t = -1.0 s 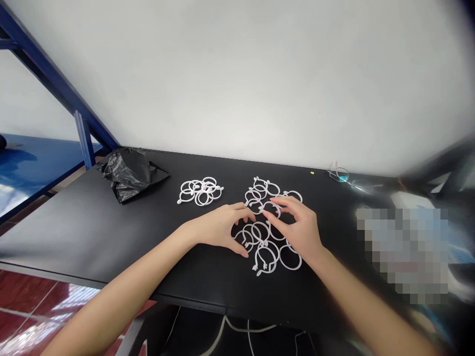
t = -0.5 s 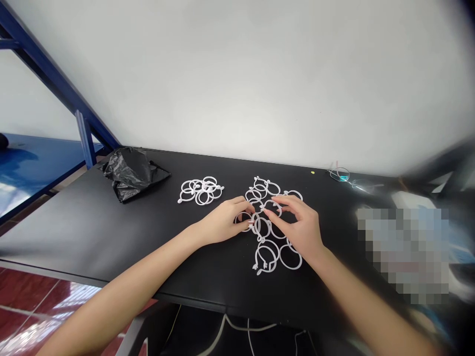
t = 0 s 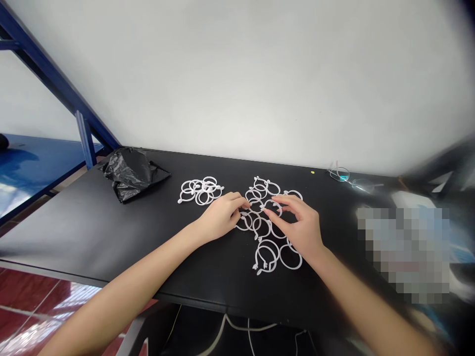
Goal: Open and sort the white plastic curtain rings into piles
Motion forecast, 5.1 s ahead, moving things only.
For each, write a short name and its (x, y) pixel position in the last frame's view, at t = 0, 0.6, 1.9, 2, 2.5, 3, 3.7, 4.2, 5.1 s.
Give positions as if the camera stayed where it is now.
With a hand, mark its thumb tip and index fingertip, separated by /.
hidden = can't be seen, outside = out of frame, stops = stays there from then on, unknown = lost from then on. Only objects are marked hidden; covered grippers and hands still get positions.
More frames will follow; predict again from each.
white plastic curtain ring: (272, 209) (268, 212) (253, 197) (232, 178) (216, 181) stops
white plastic curtain ring: hidden hidden hidden hidden (282, 200) (283, 200) (278, 203) (266, 213) (267, 215)
left hand: (236, 209)/(249, 211) (260, 219)/(257, 215) (243, 199)/(241, 203) (226, 184)/(223, 191) (208, 185)/(204, 190) (228, 194)/(227, 189) (245, 204)/(248, 202) (257, 215)/(254, 218) (257, 214)/(258, 215)
right hand: (268, 210)/(271, 201) (265, 215)/(266, 207) (268, 220)/(267, 199) (272, 214)/(271, 198) (281, 205)/(278, 200) (285, 202)/(281, 196) (278, 207)/(277, 209) (265, 221)/(264, 215) (262, 222)/(261, 205)

